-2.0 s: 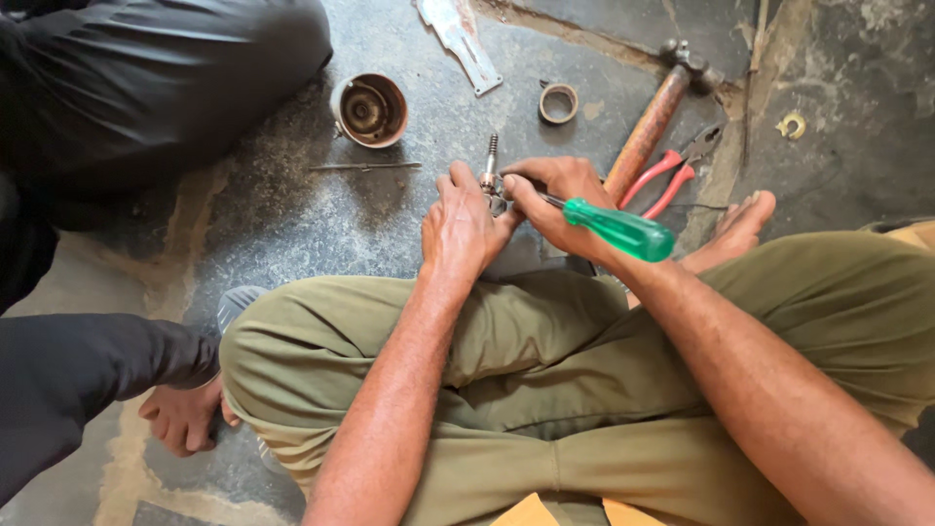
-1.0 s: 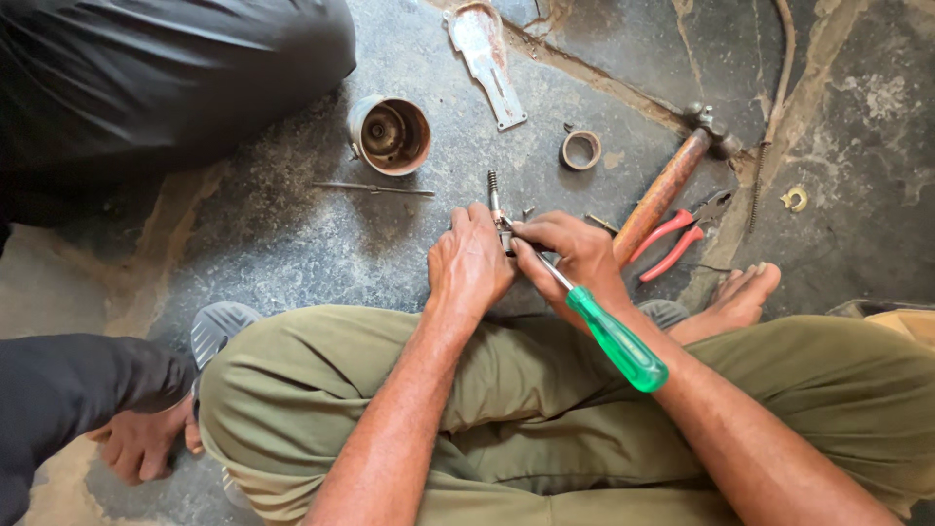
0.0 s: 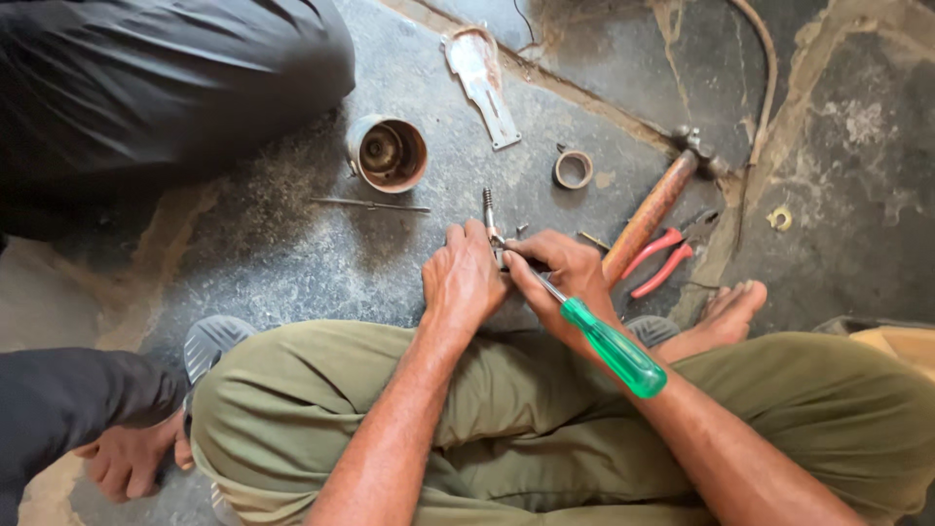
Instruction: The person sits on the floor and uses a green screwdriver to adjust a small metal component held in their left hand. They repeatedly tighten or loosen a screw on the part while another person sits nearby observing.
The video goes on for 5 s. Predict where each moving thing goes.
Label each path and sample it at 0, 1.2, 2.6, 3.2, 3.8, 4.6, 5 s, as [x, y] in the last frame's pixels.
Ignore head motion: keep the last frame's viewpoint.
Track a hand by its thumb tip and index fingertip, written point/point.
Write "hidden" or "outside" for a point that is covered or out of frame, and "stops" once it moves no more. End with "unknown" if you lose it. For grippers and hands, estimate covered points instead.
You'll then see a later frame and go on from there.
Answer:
green-handled screwdriver: [587, 323] [592, 311] [581, 327] [577, 323] [584, 317] [604, 304] [607, 299]

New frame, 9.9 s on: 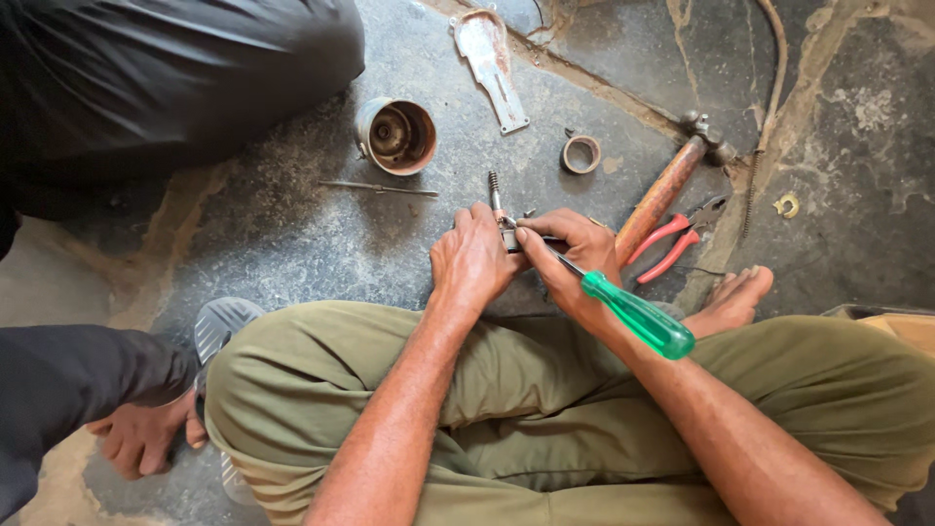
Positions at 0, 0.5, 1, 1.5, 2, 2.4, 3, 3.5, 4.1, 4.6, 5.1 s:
green-handled screwdriver: [609, 294] [607, 290] [603, 292] [595, 293] [585, 291] [587, 283] [592, 284] [602, 287] [609, 284] [603, 287] [614, 284]

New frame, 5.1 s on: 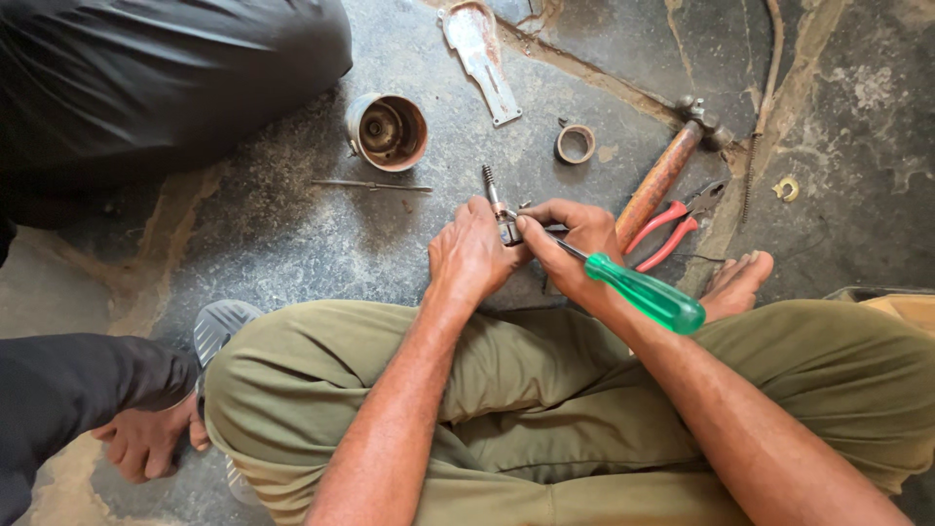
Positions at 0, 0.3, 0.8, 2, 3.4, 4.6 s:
left hand: [532, 236]/[483, 214] [531, 248]/[488, 213] [530, 231]/[485, 212] [532, 233]/[490, 209] [512, 221]/[487, 213] [523, 230]/[488, 212]

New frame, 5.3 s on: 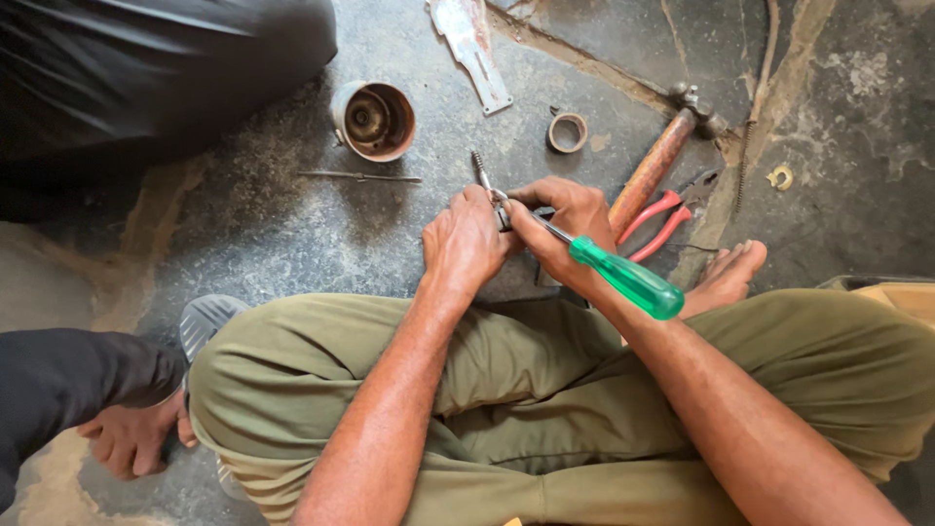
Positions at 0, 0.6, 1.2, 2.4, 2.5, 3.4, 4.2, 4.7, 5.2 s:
green-handled screwdriver: [596, 259] [602, 256] [604, 246] [613, 233] [616, 229] [603, 251] [602, 255] [607, 251] [619, 243]

